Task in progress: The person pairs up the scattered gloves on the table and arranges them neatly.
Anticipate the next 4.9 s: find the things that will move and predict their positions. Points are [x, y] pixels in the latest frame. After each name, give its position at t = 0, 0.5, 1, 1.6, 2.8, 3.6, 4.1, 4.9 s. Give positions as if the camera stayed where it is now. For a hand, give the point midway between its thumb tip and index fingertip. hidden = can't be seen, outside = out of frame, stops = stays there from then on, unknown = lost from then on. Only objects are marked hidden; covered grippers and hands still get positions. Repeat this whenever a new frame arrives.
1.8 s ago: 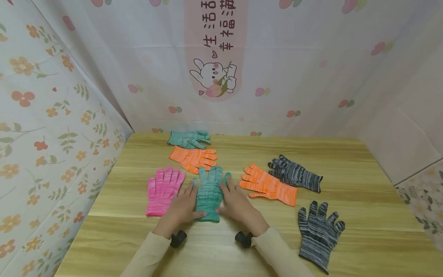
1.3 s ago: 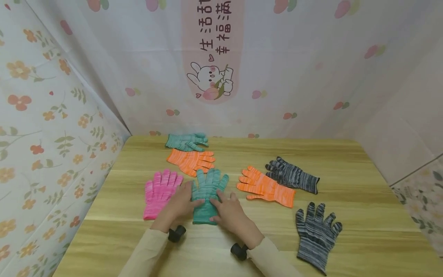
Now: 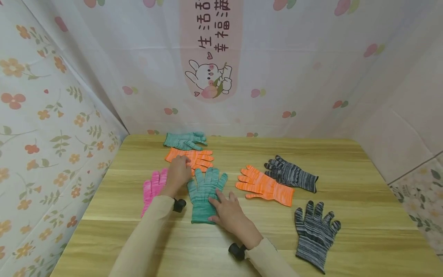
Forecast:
teal knit glove: [185, 140] [185, 140] [185, 140] [193, 137] [198, 172] [213, 172] [206, 187] [206, 190]
left hand: [190, 165] [181, 159] [183, 154] [186, 140] [192, 179] [211, 165] [200, 208] [201, 215]

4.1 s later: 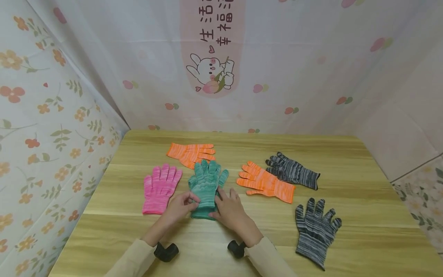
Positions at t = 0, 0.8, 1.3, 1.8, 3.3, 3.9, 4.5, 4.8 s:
left hand: [201, 204] [202, 211] [203, 209] [202, 208] [199, 194] [197, 188] [204, 181] [207, 179]
right hand: [214, 207] [215, 200] [215, 210] [216, 210] [204, 210] stops

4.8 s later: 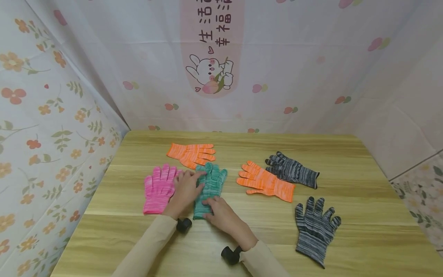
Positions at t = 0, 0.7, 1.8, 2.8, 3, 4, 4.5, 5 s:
left hand: [207, 178] [206, 169] [203, 181] [202, 191] [203, 194] [208, 200] [213, 201] [215, 200]
right hand: [204, 210] [205, 211] [205, 211] [204, 210] [205, 211] [211, 168] [212, 167] [219, 169]

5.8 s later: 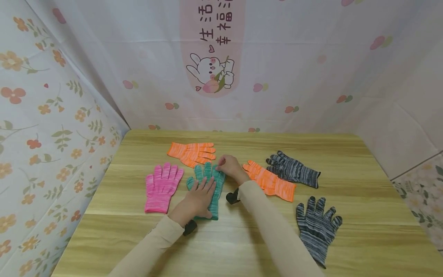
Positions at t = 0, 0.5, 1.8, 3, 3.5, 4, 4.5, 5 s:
left hand: [217, 201] [217, 199] [219, 201] [196, 219] [196, 217] [197, 207] [196, 207] [198, 212]
right hand: [220, 167] [226, 170] [226, 170] [214, 207] stops

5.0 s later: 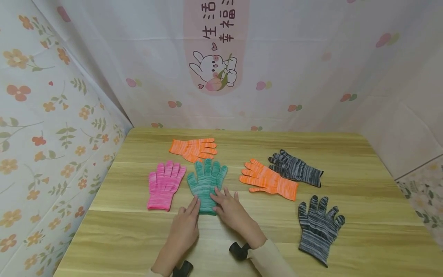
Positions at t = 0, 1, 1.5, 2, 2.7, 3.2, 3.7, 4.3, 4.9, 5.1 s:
orange knit glove: [269, 180] [269, 180] [269, 180] [267, 180] [259, 183] [252, 189] stops
left hand: [200, 210] [203, 198] [210, 195] [260, 209] [263, 187] [249, 193] [251, 196] unknown
right hand: [213, 203] [213, 204] [253, 191] [283, 197] [263, 201] stops

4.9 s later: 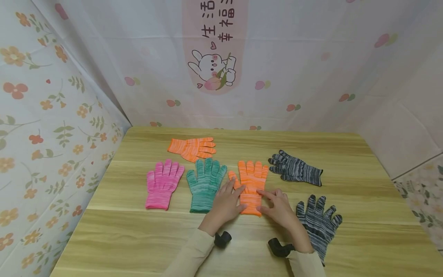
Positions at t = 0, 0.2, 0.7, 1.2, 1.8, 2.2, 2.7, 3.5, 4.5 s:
orange knit glove: [192, 147] [192, 147] [192, 147] [192, 147] [192, 147] [192, 147] [192, 147] [199, 135] [254, 142]
left hand: [249, 196] [246, 197] [242, 197] [241, 195] [230, 180] [191, 151] [182, 154] [193, 124] [255, 133]

